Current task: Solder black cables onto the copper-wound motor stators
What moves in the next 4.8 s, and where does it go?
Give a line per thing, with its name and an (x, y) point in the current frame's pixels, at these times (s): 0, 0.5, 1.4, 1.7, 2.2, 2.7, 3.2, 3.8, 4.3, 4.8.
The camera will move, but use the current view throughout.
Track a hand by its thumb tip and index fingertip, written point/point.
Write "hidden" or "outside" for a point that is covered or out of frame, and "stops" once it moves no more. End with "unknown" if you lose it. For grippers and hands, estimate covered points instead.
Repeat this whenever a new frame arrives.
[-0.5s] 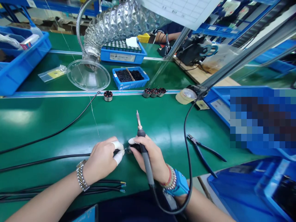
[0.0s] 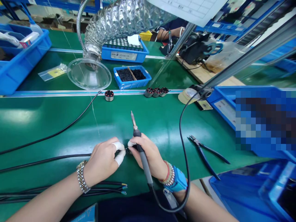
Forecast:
grey soldering iron: (142, 154) (144, 148) (140, 149) (140, 149) (142, 152) (143, 162) (138, 163) (135, 159) (135, 160) (148, 162)
copper-wound motor stator: (133, 149) (133, 151) (131, 151) (132, 151) (134, 150) (133, 143) (133, 144) (132, 145) (131, 146) (134, 145)
black cable: (53, 158) (50, 164) (48, 166) (48, 165) (47, 166) (46, 170) stops
left hand: (122, 151)/(123, 155) (122, 149)/(124, 152) (122, 151)/(122, 154) (122, 150)/(122, 153) (123, 146)/(122, 151) (125, 150)/(120, 155) (126, 150)/(121, 153) (124, 147)/(118, 152) (126, 149)/(119, 153) (124, 143)/(119, 152)
right hand: (133, 147)/(130, 143) (132, 145)/(131, 135) (129, 146)/(125, 141) (129, 146)/(126, 140) (132, 150)/(128, 145) (137, 150)/(131, 151) (130, 152)/(126, 150) (130, 150)/(124, 146) (130, 150)/(125, 147) (137, 153)/(135, 147)

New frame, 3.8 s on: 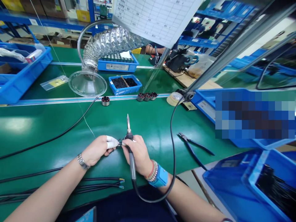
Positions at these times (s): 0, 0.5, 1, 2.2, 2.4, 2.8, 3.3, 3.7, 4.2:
grey soldering iron: (131, 154) (131, 154) (141, 154) (140, 145) (126, 121) (140, 98) (141, 109) (142, 127) (145, 152)
copper-wound motor stator: (127, 142) (127, 142) (129, 140) (127, 136) (116, 115) (112, 107) stops
copper-wound motor stator: (141, 97) (141, 97) (141, 97) (141, 97) (141, 97) (144, 94) (135, 109) (135, 126) (139, 151)
black cable: (49, 171) (48, 171) (49, 171) (46, 169) (35, 159) (33, 146) (37, 150) stops
left hand: (120, 143)/(115, 149) (122, 145)/(116, 150) (120, 140)/(116, 149) (117, 139)/(117, 142) (106, 117)/(106, 117) (99, 103)/(100, 102) (105, 97)/(106, 95) (108, 120)/(118, 115) (129, 143)/(122, 147)
right hand: (126, 146)/(121, 143) (126, 146)/(121, 144) (132, 148)/(129, 142) (135, 141)/(131, 134) (124, 123)/(118, 116) (141, 102)/(136, 94) (138, 111)/(135, 106) (134, 132)/(136, 120) (136, 157)/(138, 146)

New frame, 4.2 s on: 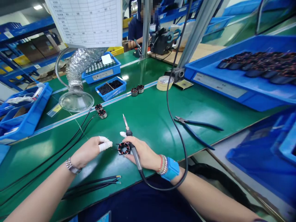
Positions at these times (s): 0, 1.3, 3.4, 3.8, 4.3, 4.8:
copper-wound motor stator: (124, 149) (123, 149) hidden (114, 152) stops
black cable: hidden hidden (57, 180) (51, 183) (53, 178) (47, 194)
black cable: hidden hidden (56, 177) (45, 183) (46, 185) (52, 194)
left hand: (113, 143)/(111, 148) (115, 146)/(111, 153) (74, 166)/(77, 166) (101, 149)/(101, 147) (92, 149)/(96, 149) (98, 162)/(103, 161)

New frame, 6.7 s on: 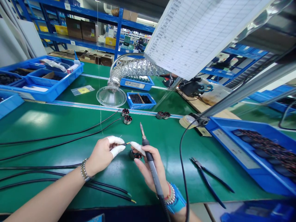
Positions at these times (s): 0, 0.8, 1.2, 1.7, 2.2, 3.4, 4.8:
black cable: (60, 167) (60, 167) (62, 162) (63, 159) (64, 157) (66, 163) (66, 165)
left hand: (124, 148)/(124, 145) (124, 147)/(125, 152) (126, 152)/(125, 160) (128, 156)/(129, 162) (124, 147)/(125, 148) (132, 168)/(127, 175) (125, 148)/(123, 152)
right hand: (137, 161)/(141, 150) (139, 160)/(139, 154) (139, 159)/(136, 153) (135, 158)/(142, 146) (135, 157)/(142, 146) (134, 165)/(135, 157) (137, 163)/(137, 149)

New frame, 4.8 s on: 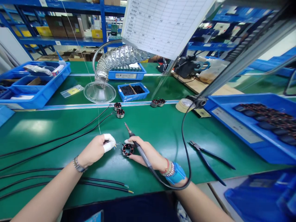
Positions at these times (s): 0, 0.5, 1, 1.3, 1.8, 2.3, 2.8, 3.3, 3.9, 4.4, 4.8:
grey soldering iron: (141, 151) (165, 139) (158, 136) (157, 136) (155, 135) (156, 135) (159, 134) (155, 138) (135, 149) (133, 152) (132, 153)
black cable: (53, 169) (57, 161) (61, 159) (62, 158) (61, 158) (61, 158) (62, 158) (62, 158) (57, 163) stops
right hand: (130, 155)/(128, 142) (148, 137)/(142, 135) (144, 136)/(140, 137) (143, 136)/(139, 136) (142, 136)/(138, 136) (141, 136)/(137, 137) (146, 134)/(142, 134) (140, 134)/(139, 127) (126, 144)/(121, 139) (125, 145)/(120, 141) (124, 146)/(119, 141)

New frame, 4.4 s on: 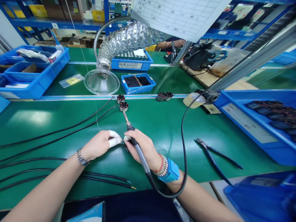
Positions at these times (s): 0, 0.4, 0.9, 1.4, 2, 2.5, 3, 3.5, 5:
grey soldering iron: (138, 149) (137, 150) (140, 152) (143, 147) (178, 154) (172, 152) (170, 151) (170, 151) (165, 151)
right hand: (129, 141)/(124, 137) (128, 142)/(123, 137) (127, 146)/(126, 138) (128, 142)/(127, 131) (156, 148)/(149, 143) (152, 147)/(145, 146) (150, 147)/(143, 146) (150, 147)/(142, 146) (145, 140)/(143, 135)

